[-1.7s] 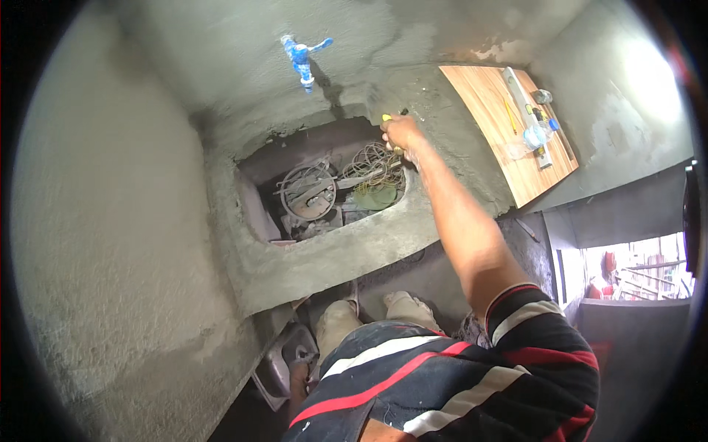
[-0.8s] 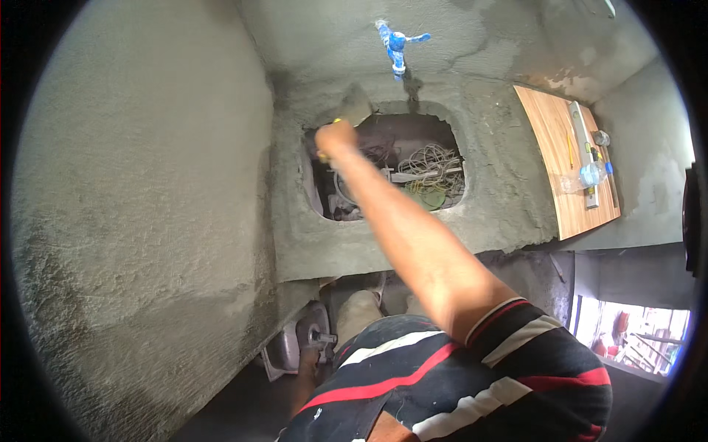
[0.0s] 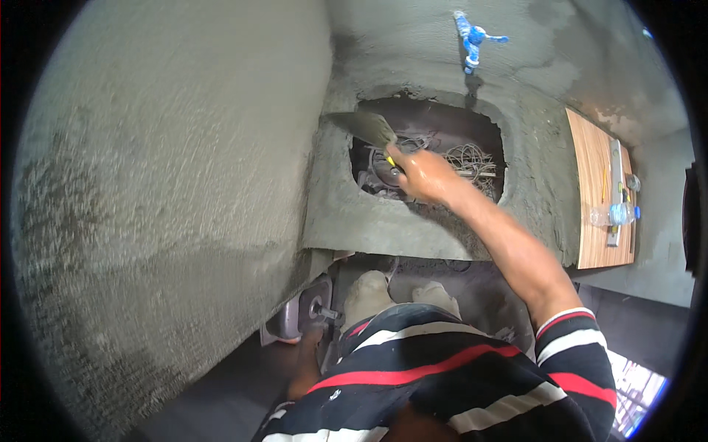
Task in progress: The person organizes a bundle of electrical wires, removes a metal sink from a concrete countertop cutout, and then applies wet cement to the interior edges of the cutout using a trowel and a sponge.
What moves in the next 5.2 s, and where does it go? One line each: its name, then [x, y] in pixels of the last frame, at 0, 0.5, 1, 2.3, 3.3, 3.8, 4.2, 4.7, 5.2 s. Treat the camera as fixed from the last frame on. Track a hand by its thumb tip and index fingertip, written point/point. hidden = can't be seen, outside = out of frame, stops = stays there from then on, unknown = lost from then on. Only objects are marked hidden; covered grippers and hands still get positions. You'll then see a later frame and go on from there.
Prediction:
trowel with yellow and black handle: [378, 137] [363, 242] [491, 239] [453, 359] [360, 402] [348, 411] [333, 430] outside outside
left hand: [325, 327]/[326, 329] [342, 320]/[338, 320] [344, 372]/[341, 372] [397, 319]/[398, 315] [449, 295]/[448, 295] [465, 380]/[467, 374] [451, 437]/[451, 431] outside outside
right hand: [403, 177]/[390, 148] [428, 289]/[405, 268] [514, 307]/[515, 278] [464, 384]/[464, 382] [366, 425]/[364, 423] [358, 434]/[354, 432] outside outside outside

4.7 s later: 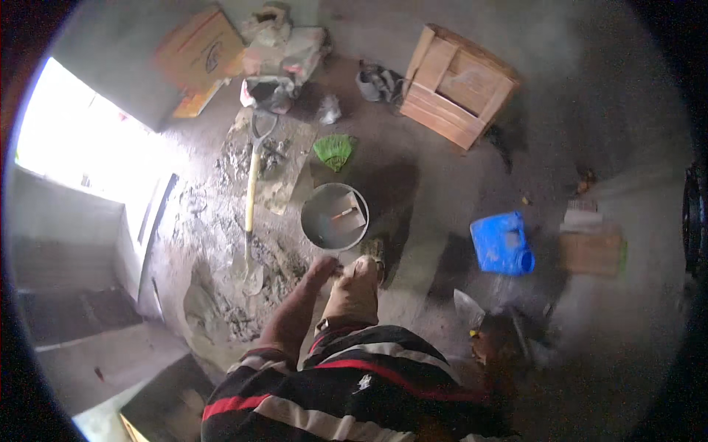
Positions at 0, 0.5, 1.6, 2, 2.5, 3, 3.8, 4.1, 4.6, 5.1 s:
trowel with yellow and black handle: [471, 316] [483, 220] [340, 129] [291, 127] stops
blue sponge: hidden hidden hidden hidden hidden hidden [304, 237] [268, 262] [216, 336] [243, 319]
left hand: [339, 267]/[338, 264] [328, 210]/[321, 207] [431, 291]/[423, 302] [427, 274]/[425, 288] [408, 233]/[410, 249] [338, 215]/[334, 241] [304, 234]/[302, 241] [261, 267]/[265, 277] [204, 341]/[209, 338] [227, 327]/[240, 327]
right hand: [470, 339]/[472, 338] [490, 240]/[492, 243] [360, 135]/[362, 136] [300, 133]/[305, 133] [295, 138]/[299, 135] [341, 124]/[341, 122] [316, 186]/[322, 186] [249, 257]/[264, 271] [211, 290]/[203, 286] [315, 186]/[320, 186]

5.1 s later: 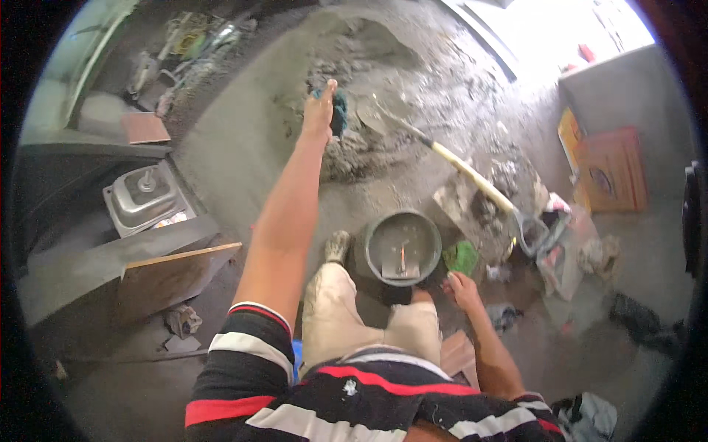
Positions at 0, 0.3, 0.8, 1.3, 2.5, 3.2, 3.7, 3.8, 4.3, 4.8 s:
blue sponge: [335, 112] [406, 228] [396, 243] [386, 252] hidden hidden [78, 66] [82, 58] hidden [97, 16]
left hand: [333, 88]/[325, 99] [400, 207]/[413, 224] [242, 338]/[239, 336] [243, 351]/[239, 346] [130, 201]/[136, 204] [127, 194]/[132, 199] [100, 173]/[104, 176] [104, 186]/[109, 188] [105, 170]/[109, 174] [106, 153]/[111, 160]
right hand: [449, 272]/[445, 271] [415, 242]/[418, 233] [390, 246]/[398, 239] [383, 247]/[386, 245] unknown

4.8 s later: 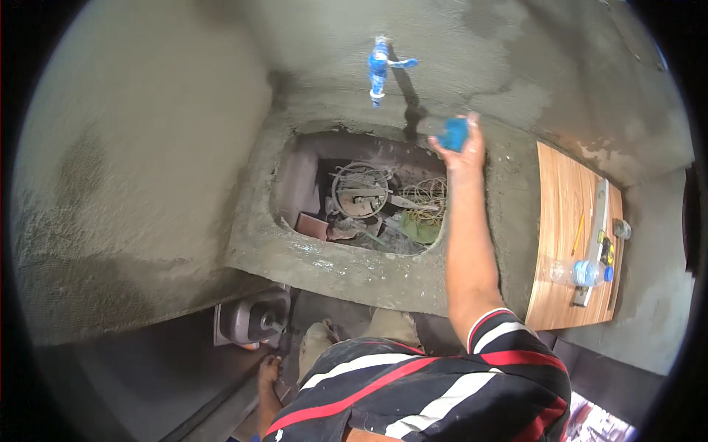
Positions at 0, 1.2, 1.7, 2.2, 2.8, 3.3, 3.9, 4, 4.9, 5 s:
blue sponge: [454, 135] [454, 134] [250, 200] [380, 220] [456, 173] [465, 192] [392, 406] [379, 422] outside outside
left hand: [280, 357]/[278, 357] [292, 389]/[296, 391] [284, 386]/[286, 386] [261, 330]/[262, 330] [265, 334]/[265, 333] [284, 342]/[282, 343] [299, 305]/[298, 305] [303, 304]/[302, 303] [361, 398]/[360, 387] [367, 401]/[367, 390]
right hand: [472, 114]/[462, 118] [449, 117]/[449, 117] [230, 187]/[244, 188] [372, 217]/[353, 221] [401, 176]/[421, 145] [461, 181]/[466, 183] [384, 415]/[401, 405] [370, 428]/[382, 424] outside outside

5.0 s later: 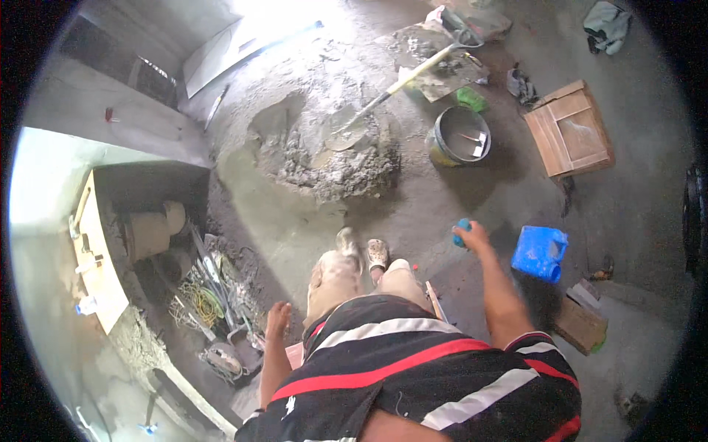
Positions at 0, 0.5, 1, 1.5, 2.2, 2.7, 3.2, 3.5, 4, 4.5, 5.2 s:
blue sponge: [461, 232] [498, 176] [462, 140] [458, 140] [455, 123] [452, 130] stops
shovel with wooden shaft and D-grip: [407, 77] [407, 77] [407, 77] [407, 77] [407, 77] [407, 77] [415, 96] [418, 127] [466, 213] [455, 199] [465, 223]
left hand: [289, 304]/[287, 304] [289, 245]/[288, 246] [398, 311]/[396, 312] [424, 282]/[417, 293] [403, 288]/[397, 293] [428, 298]/[421, 305] [389, 236]/[381, 243] [406, 140]/[406, 149] [488, 190]/[488, 194] [462, 177]/[461, 179] [486, 196]/[485, 200]
right hand: [455, 232]/[467, 225] [492, 177]/[500, 172] [455, 139]/[461, 137] [455, 135]/[454, 137] [445, 120]/[449, 121] [461, 34]/[470, 32] [500, 73]/[500, 78] [506, 118]/[506, 118] [579, 228]/[579, 231] [550, 215]/[550, 219] [563, 265]/[564, 266]

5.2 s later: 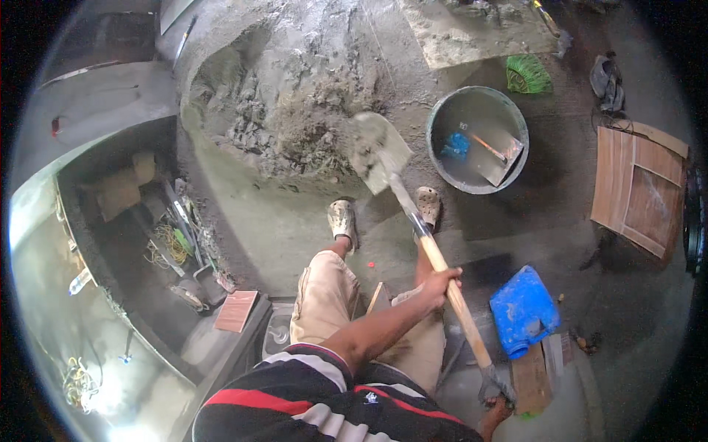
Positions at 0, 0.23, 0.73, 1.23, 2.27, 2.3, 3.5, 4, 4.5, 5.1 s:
blue sponge: [456, 145] [456, 145] [456, 145] [456, 145] [456, 145] [456, 145] [416, 155] [230, 156] [215, 147] [229, 150]
shovel with wooden shaft and D-grip: [435, 256] [439, 259] [375, 182] [460, 254] [369, 232] [364, 234] [369, 242] [356, 239] [338, 227] [353, 236]
left hand: [457, 268]/[452, 272] [461, 270]/[455, 273] [355, 152]/[356, 157] [468, 241]/[465, 246] [355, 209]/[348, 211] [350, 211]/[344, 214] [340, 223]/[343, 228] [340, 227]/[343, 232] [325, 223]/[328, 224] [348, 221]/[349, 224]
right hand: [498, 393]/[500, 391] [504, 392]/[500, 393] [487, 310]/[490, 313] [547, 389]/[548, 390] [484, 328]/[483, 335] [481, 331]/[484, 337] [437, 138]/[425, 132] [222, 149]/[227, 143] [197, 149]/[202, 137] [217, 124]/[226, 125]

